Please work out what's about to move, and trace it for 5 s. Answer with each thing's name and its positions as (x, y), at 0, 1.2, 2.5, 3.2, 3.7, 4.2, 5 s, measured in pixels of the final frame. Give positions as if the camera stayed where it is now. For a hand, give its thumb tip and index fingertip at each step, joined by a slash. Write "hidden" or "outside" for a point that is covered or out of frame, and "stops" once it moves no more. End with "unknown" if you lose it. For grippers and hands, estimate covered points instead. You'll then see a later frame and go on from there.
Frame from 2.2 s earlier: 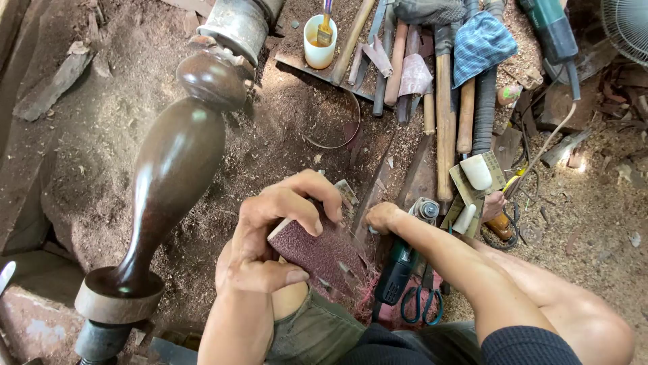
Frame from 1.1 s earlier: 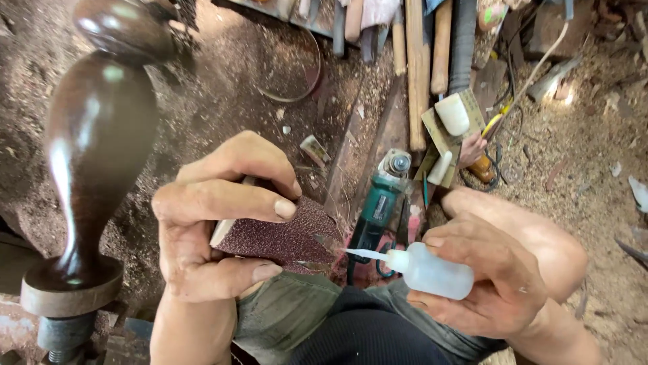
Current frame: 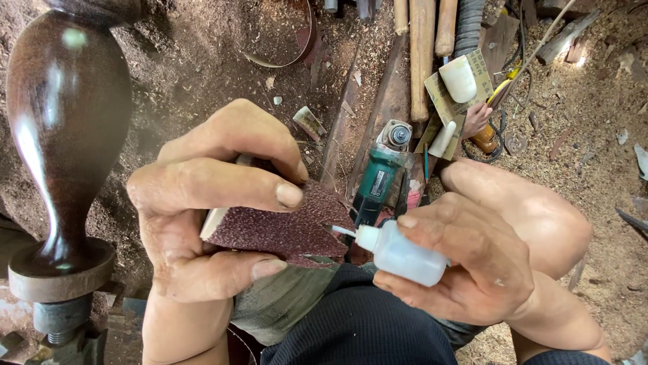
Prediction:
maroon sandpaper-wrapped sanding head: (278, 225) (275, 219) (290, 175) (342, 217) (359, 248) (367, 277) (364, 308)
translucent glue bottle with thin nozzle: (407, 254) (425, 247) (338, 217) hidden hidden hidden hidden
left hand: (275, 273)/(287, 202) (252, 269)/(261, 200) (219, 146)/(281, 121) (273, 210)/(310, 168) (297, 258)/(324, 202) (305, 283)/(328, 224) (307, 312)/(332, 265)
right hand: (379, 277)/(414, 221) (405, 281)/(439, 231) (340, 187)/(360, 93) (395, 281)/(350, 160) (405, 309)/(392, 180) (419, 323)/(376, 230) (401, 338)/(375, 292)

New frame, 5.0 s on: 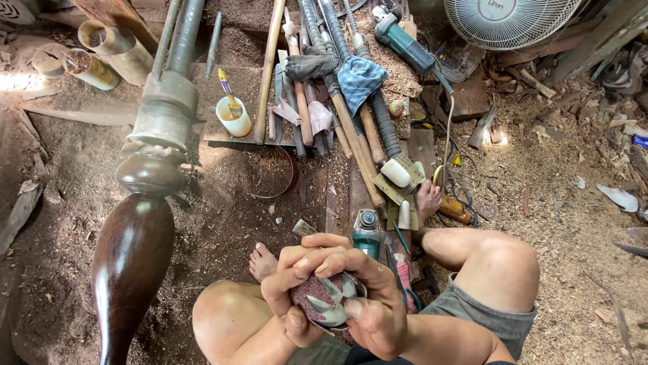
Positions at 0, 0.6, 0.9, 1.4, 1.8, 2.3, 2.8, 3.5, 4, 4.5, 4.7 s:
maroon sandpaper-wrapped sanding head: (326, 297) (328, 286) (332, 278) (328, 269) (338, 263) (346, 245) (354, 235) (326, 243) (297, 252) (284, 260) (272, 257)
left hand: (295, 315)/(304, 278) (304, 314)/(323, 230) (326, 296)/(334, 221) (325, 277)/(338, 227) (337, 273)/(345, 230) (344, 247)/(351, 224) (345, 240)/(346, 221) (326, 284)/(318, 216) (296, 274)/(289, 224) (285, 281)/(276, 237) (278, 272)/(264, 242)
right hand: (349, 306)/(324, 277) (331, 295)/(366, 246) (339, 298)/(379, 249) (328, 328)/(369, 239) (340, 291)/(334, 237) (358, 281)/(343, 214) (365, 255)/(352, 210) (373, 191)/(356, 170) (297, 261)/(290, 251) (317, 282)/(298, 268) (349, 275)/(332, 256)

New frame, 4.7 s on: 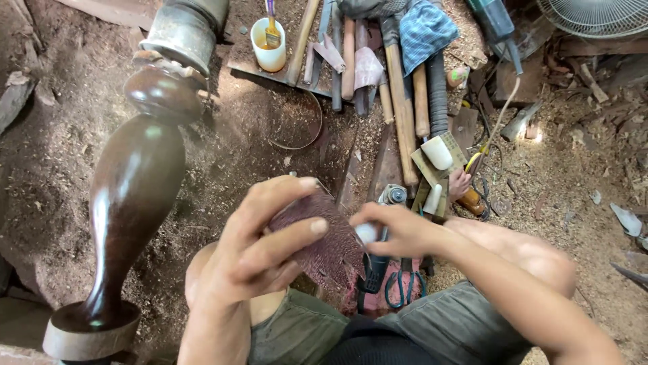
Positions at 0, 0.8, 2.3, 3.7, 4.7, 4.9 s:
maroon sandpaper-wrapped sanding head: (319, 238) (343, 224) (352, 223) (345, 224) (327, 225) (328, 222)
translucent glue bottle with thin nozzle: (367, 233) (445, 242) (448, 231) (460, 234) (386, 171) (389, 172)
left hand: (318, 252)/(320, 223) (345, 241)/(358, 215) (348, 250)/(359, 213) (345, 232)/(356, 211) (317, 246)/(322, 207) (328, 238)/(325, 203)
right hand: (366, 251)/(351, 227) (422, 286)/(430, 232) (417, 273)/(422, 219) (436, 279)/(436, 226) (392, 172)/(377, 170) (403, 167)/(378, 147)

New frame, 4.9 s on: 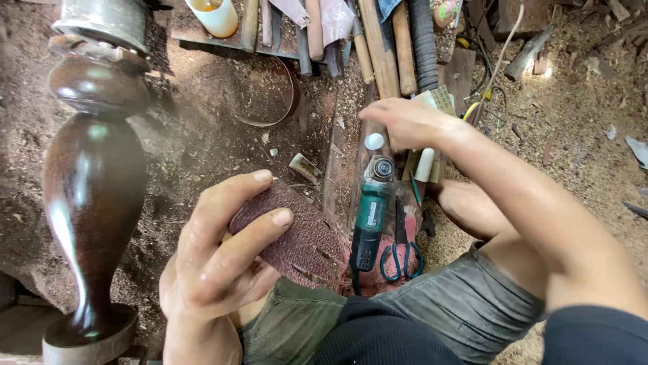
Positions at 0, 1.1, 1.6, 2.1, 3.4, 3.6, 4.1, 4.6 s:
maroon sandpaper-wrapped sanding head: (290, 233) (353, 296) (359, 293) (343, 273) (327, 238) (336, 227) (335, 209) (343, 212)
left hand: (294, 249)/(280, 214) (361, 324)/(333, 240) (357, 309)/(336, 246) (337, 313)/(329, 228) (303, 255)/(312, 199) (317, 243)/(319, 196) (329, 226)/(322, 179) (332, 220)/(336, 182)
right hand: (391, 135)/(361, 115) (379, 340)/(352, 242) (394, 335)/(354, 223) (357, 311)/(347, 213) (335, 279)/(331, 197) (343, 260)/(338, 188) (367, 254)/(336, 166) (366, 285)/(347, 166)

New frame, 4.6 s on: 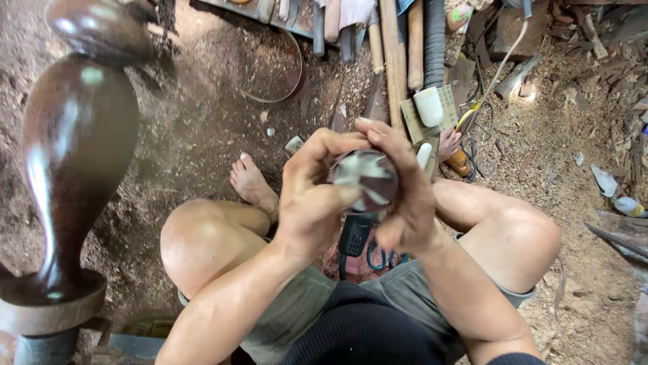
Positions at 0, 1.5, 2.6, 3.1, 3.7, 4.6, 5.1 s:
maroon sandpaper-wrapped sanding head: (363, 181) (373, 220) (276, 195) (297, 153) (351, 188) (356, 191) (357, 192)
translucent glue bottle with thin nozzle: (373, 135) (373, 135) hidden (373, 119) (461, 216) (461, 230) (462, 234)
left hand: (349, 190)/(353, 156) (345, 240)/(369, 191) (220, 225)/(282, 164) (267, 166)/(288, 122) (342, 197)/(342, 165) (351, 207)/(348, 169) (352, 206)/(349, 170)
right hand: (388, 247)/(378, 134) (371, 250)/(397, 185) (370, 144)/(368, 139) (381, 119)/(361, 97) (467, 232)/(469, 186) (451, 240)/(473, 202) (449, 251)/(473, 218)

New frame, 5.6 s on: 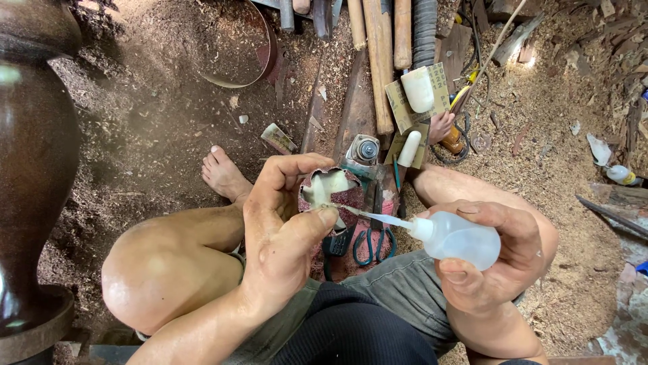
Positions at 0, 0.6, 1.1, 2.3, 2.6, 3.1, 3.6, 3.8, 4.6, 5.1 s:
maroon sandpaper-wrapped sanding head: (330, 198) (330, 197) (329, 198) (338, 211) (335, 210) (335, 210) (326, 209) (325, 209) (317, 207) (314, 204)
translucent glue bottle with thin nozzle: (459, 240) (457, 240) (463, 242) (452, 261) (451, 260) (456, 261) (464, 260) (450, 254) (442, 251) (459, 249)
left hand: (323, 214)/(324, 167) (322, 215)/(323, 166) (322, 214)/(323, 166) (308, 226)/(334, 170) (303, 224)/(330, 169) (301, 223)/(330, 171) (273, 220)/(322, 169) (273, 219)/(318, 166) (264, 217)/(311, 166) (259, 213)/(308, 167)
right hand: (448, 262)/(473, 218) (447, 261)/(472, 214) (454, 262)/(472, 219) (436, 285)/(458, 227) (435, 285)/(456, 231) (441, 279)/(462, 216) (459, 291)/(467, 231) (440, 282)/(455, 224) (427, 275)/(448, 221) (452, 273)/(462, 224)

